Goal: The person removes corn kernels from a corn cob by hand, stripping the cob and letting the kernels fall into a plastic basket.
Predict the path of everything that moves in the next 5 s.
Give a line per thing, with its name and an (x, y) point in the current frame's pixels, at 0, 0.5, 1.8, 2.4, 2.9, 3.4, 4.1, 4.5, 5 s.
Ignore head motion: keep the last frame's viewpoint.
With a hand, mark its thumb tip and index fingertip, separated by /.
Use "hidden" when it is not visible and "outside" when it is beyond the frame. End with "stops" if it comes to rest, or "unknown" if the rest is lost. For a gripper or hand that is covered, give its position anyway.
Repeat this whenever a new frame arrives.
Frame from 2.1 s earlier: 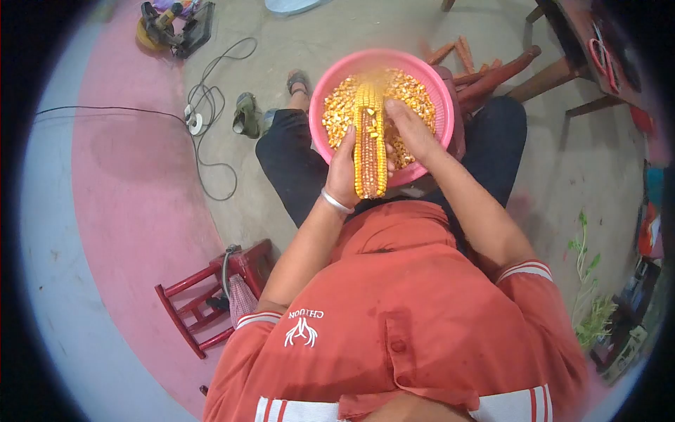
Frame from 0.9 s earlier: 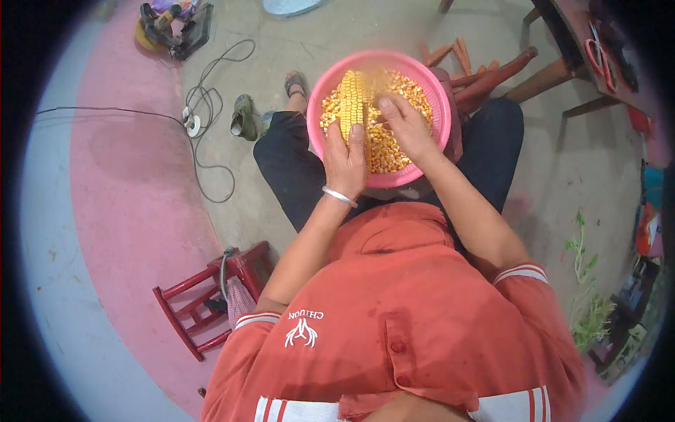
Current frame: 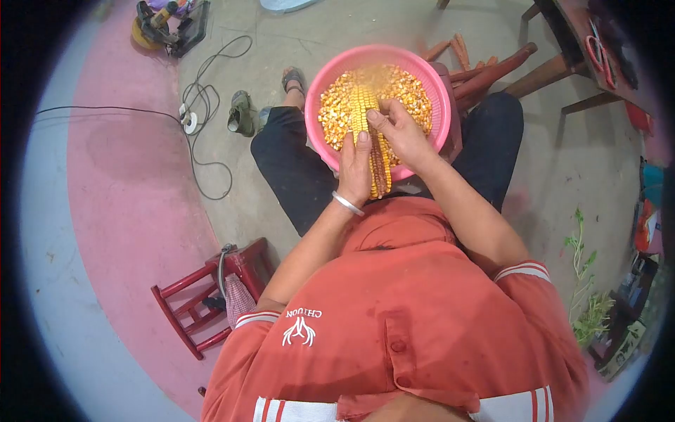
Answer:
yellow corn cob: (371, 140) (367, 141) (373, 142) (384, 140) (393, 142) stops
left hand: (363, 133)/(369, 133) (361, 133)/(364, 141) (355, 125)/(394, 128) (377, 108)/(374, 120) (359, 108)/(373, 117) (378, 113)/(378, 123) (380, 117)/(382, 121) (371, 107)/(382, 116) (381, 118)/(380, 131)
right hand: (370, 113)/(372, 105) (370, 114)/(374, 103) (387, 118)/(375, 146) (383, 126)/(383, 126) (388, 131)/(392, 129) (391, 138)/(394, 130) (396, 133)/(385, 132) (396, 132)/(382, 135) (394, 138)/(384, 134)

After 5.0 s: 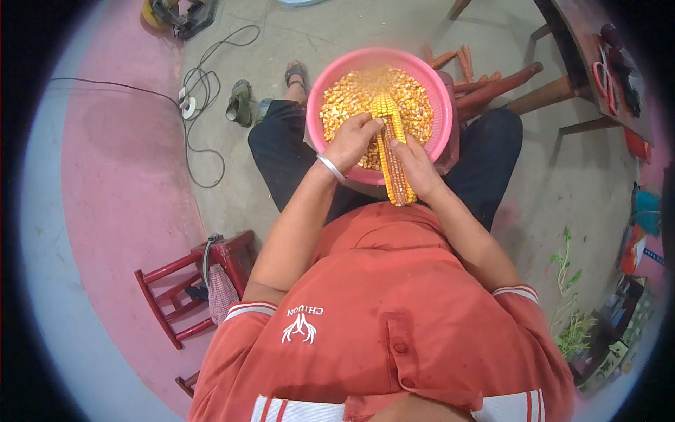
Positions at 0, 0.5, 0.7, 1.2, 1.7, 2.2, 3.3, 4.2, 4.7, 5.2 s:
yellow corn cob: (392, 149) (389, 150) (390, 149) (392, 147) (395, 145) (390, 146) (397, 136) (383, 148) (379, 151) (386, 160)
left hand: (383, 120)/(381, 133) (376, 121)/(372, 133) (370, 118)/(366, 126) (381, 115)/(383, 128) (369, 109)/(376, 117) (373, 122)/(375, 129) (372, 103)/(373, 103) (392, 144)/(378, 131) (384, 140)/(376, 136) (380, 140)/(400, 153)
right hand: (394, 141)/(384, 137) (386, 144)/(393, 141) (386, 141)/(395, 138) (392, 138)/(391, 137) (391, 136)/(393, 133) (387, 140)/(389, 135) (400, 125)/(384, 129) (389, 118)/(400, 132) (407, 110)/(417, 121) (408, 107)/(388, 122)

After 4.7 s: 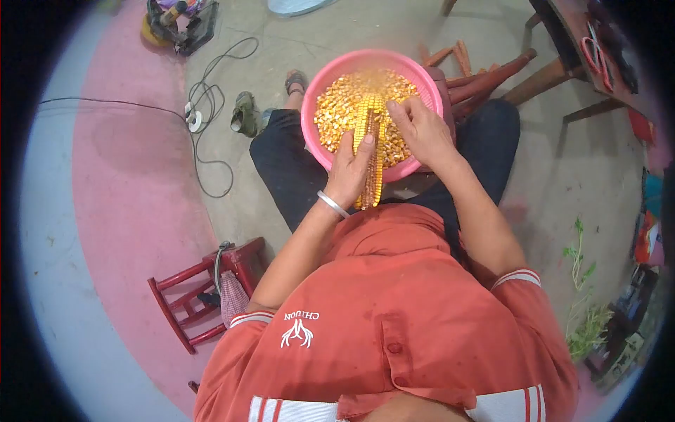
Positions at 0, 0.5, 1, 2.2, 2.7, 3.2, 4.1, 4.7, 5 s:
yellow corn cob: (369, 149) (376, 157) (372, 147) (361, 152) (362, 150) (370, 145) (370, 147) (369, 151) (359, 132)
left hand: (371, 138)/(366, 136) (367, 138)/(390, 149) (374, 137)/(363, 136) (357, 133)/(364, 146) (360, 136)/(356, 135) (370, 131)/(365, 133) (373, 134)/(364, 134) (362, 132)/(368, 138) (344, 117)/(366, 117)
right hand: (391, 106)/(405, 117) (393, 104)/(376, 120) (378, 112)/(369, 114) (368, 110)/(381, 116) (374, 106)/(357, 115) (384, 108)/(367, 114) (376, 107)/(369, 111) (377, 109)/(376, 107) (373, 127)/(381, 115)

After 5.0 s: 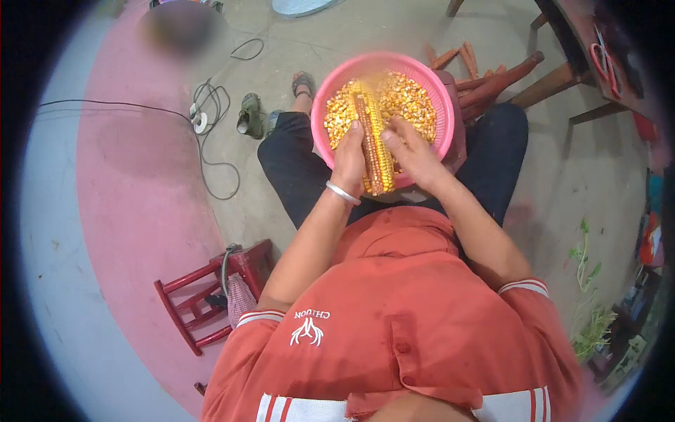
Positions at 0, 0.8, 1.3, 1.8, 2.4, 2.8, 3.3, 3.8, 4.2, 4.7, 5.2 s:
yellow corn cob: (371, 138) (386, 140) (393, 144) (392, 149) (393, 149) (391, 150) (402, 151) (403, 154) (402, 150) (404, 161) (404, 162)
left hand: (356, 123)/(377, 123) (360, 102)/(371, 106) (379, 96)/(381, 105) (371, 106)/(371, 109) (378, 103)/(389, 112) (375, 111)/(369, 119) (388, 106)/(380, 111) (387, 115)/(377, 118) (375, 92)/(394, 107) (385, 114)/(390, 127) (379, 122)/(387, 128)
right hand: (385, 134)/(392, 121) (380, 156)/(382, 145) (390, 159)/(385, 154) (389, 165)/(384, 162) (391, 164)/(385, 162) (388, 166)/(391, 160) (399, 166)/(396, 164) (401, 168)/(397, 163) (404, 169)/(405, 158) (403, 181)/(400, 169) (404, 179)/(402, 169)

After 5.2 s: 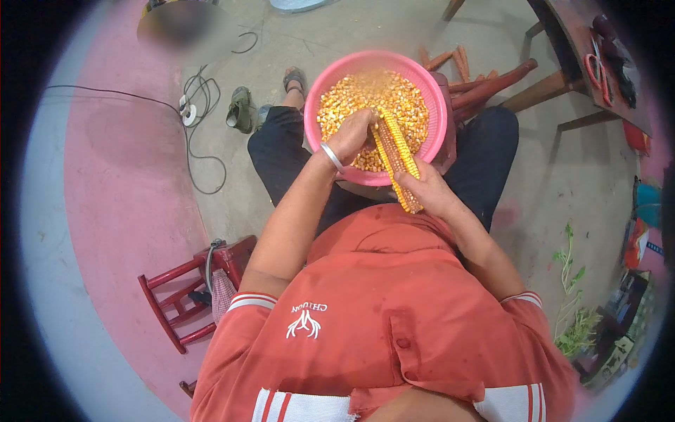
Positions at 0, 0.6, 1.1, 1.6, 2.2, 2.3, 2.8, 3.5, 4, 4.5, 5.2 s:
left hand: (373, 118)/(381, 124) (380, 104)/(384, 115) (363, 101)/(381, 106) (371, 101)/(385, 115) (366, 106)/(368, 126) (359, 100)/(365, 128) (376, 110)/(374, 124) (375, 109)/(379, 126) (365, 96)/(381, 106) (375, 107)/(382, 124) (382, 112)/(385, 127)
right hand: (396, 175)/(394, 165) (394, 167)/(396, 162) (402, 170)/(394, 169) (389, 181)/(385, 173) (395, 175)/(388, 169) (398, 174)/(389, 171) (398, 178)/(390, 176) (398, 180)/(392, 177) (398, 178)/(405, 163) (403, 176)/(415, 160) (405, 176)/(419, 160)

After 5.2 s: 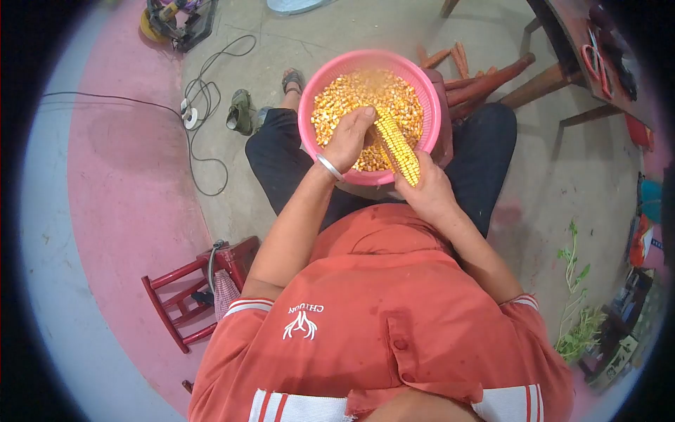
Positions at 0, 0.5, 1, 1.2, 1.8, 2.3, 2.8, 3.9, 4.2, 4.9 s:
yellow corn cob: (398, 153) (399, 151) (392, 147) (392, 143) (397, 136) (397, 123) (398, 127) (375, 151) (370, 136) (367, 139)
left hand: (372, 110)/(377, 126) (375, 101)/(381, 119) (374, 102)/(377, 124) (371, 102)/(376, 120) (388, 106)/(380, 118) (354, 96)/(355, 97) (387, 118)/(379, 122) (356, 203)/(370, 144) (388, 174)/(384, 162) (387, 170)/(384, 157)
right hand: (398, 175)/(413, 158) (398, 171)/(410, 156) (396, 149)/(398, 153) (397, 147)/(398, 153) (403, 138)/(403, 143) (403, 125)/(402, 132) (402, 129)/(402, 131) (415, 106)/(400, 120) (400, 102)/(396, 117) (385, 124)/(383, 139)

